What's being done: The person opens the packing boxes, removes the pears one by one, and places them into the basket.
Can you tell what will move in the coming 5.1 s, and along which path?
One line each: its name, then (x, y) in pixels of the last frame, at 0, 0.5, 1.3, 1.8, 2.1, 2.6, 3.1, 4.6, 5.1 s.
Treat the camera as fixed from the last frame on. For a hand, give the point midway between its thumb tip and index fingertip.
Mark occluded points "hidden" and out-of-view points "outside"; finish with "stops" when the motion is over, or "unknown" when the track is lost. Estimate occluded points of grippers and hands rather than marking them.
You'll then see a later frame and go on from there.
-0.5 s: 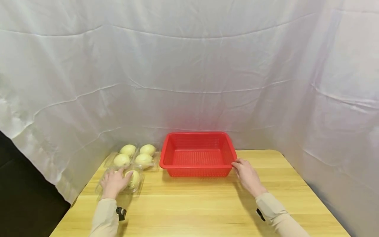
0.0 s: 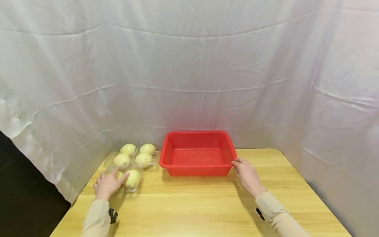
clear plastic clamshell box: (122, 182) (132, 183) (149, 186) (157, 192) (164, 194) (174, 194) (181, 194) (194, 194) (195, 193)
pale yellow pear: (117, 176) (125, 181) (140, 189) (150, 199) (159, 201) (173, 202) (180, 201) (193, 201) (193, 200)
pale yellow pear: (132, 178) (141, 181) (157, 184) (163, 184) (167, 183) (175, 184) (181, 183) (194, 183) (195, 183)
left hand: (124, 170) (135, 173) (145, 177) (149, 186) (157, 189) (166, 192) (172, 193) (183, 192) (182, 202)
right hand: (233, 165) (233, 165) (233, 165) (233, 165) (232, 166) (232, 165) (229, 165) (194, 201) (191, 201)

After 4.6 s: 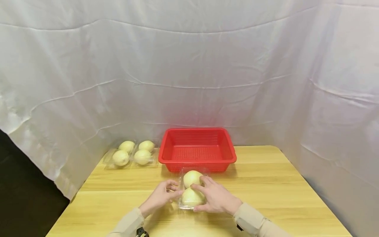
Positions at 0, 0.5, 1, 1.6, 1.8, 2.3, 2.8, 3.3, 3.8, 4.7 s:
left hand: (182, 188) (181, 198) (181, 200) (183, 199) (183, 200) (184, 200) (183, 204) (181, 189) (182, 175) (185, 174)
right hand: (193, 197) (190, 197) (184, 199) stops

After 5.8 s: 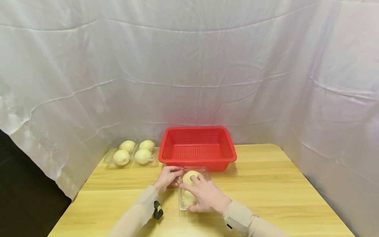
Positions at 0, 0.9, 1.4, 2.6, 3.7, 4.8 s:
clear plastic clamshell box: (193, 189) (193, 188) (194, 190) (203, 190) (209, 189) (209, 189)
left hand: (184, 171) (181, 181) (181, 181) (181, 182) (183, 178) (201, 190)
right hand: (184, 197) (190, 192) (202, 189) (242, 181) (241, 184) (225, 159)

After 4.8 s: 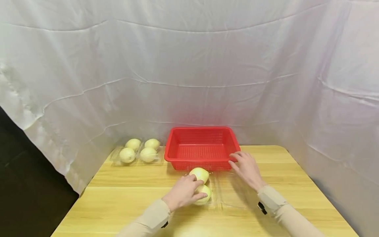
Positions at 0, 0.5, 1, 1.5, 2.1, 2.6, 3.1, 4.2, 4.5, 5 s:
pale yellow pear: (201, 194) (202, 193) (203, 193) (203, 191) (202, 184) (201, 177) (194, 166) (177, 147) stops
left hand: (206, 190) (207, 192) (209, 192) (208, 191) (208, 182) (206, 177) (201, 165) (179, 136) stops

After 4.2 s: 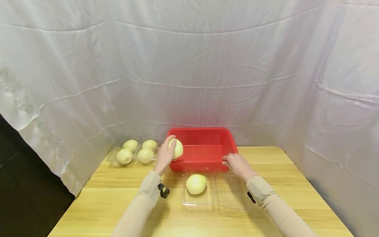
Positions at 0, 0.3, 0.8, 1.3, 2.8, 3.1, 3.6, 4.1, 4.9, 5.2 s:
pale yellow pear: (175, 148) (175, 148) (175, 146) (178, 147) hidden hidden (178, 157) stops
left hand: (177, 137) (175, 138) (175, 139) (185, 145) (185, 156) (185, 156) (187, 153) (189, 155) (180, 156) (177, 153)

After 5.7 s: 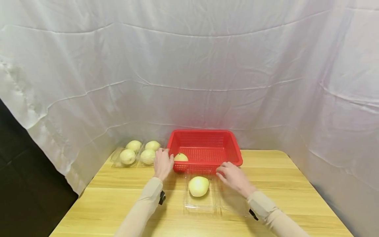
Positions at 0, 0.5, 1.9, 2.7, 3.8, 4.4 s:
pale yellow pear: (198, 186) (198, 186) (197, 187) (197, 183) (202, 158) (203, 150)
right hand: (217, 174) (203, 183) (196, 187) (197, 184) (201, 157) (202, 149)

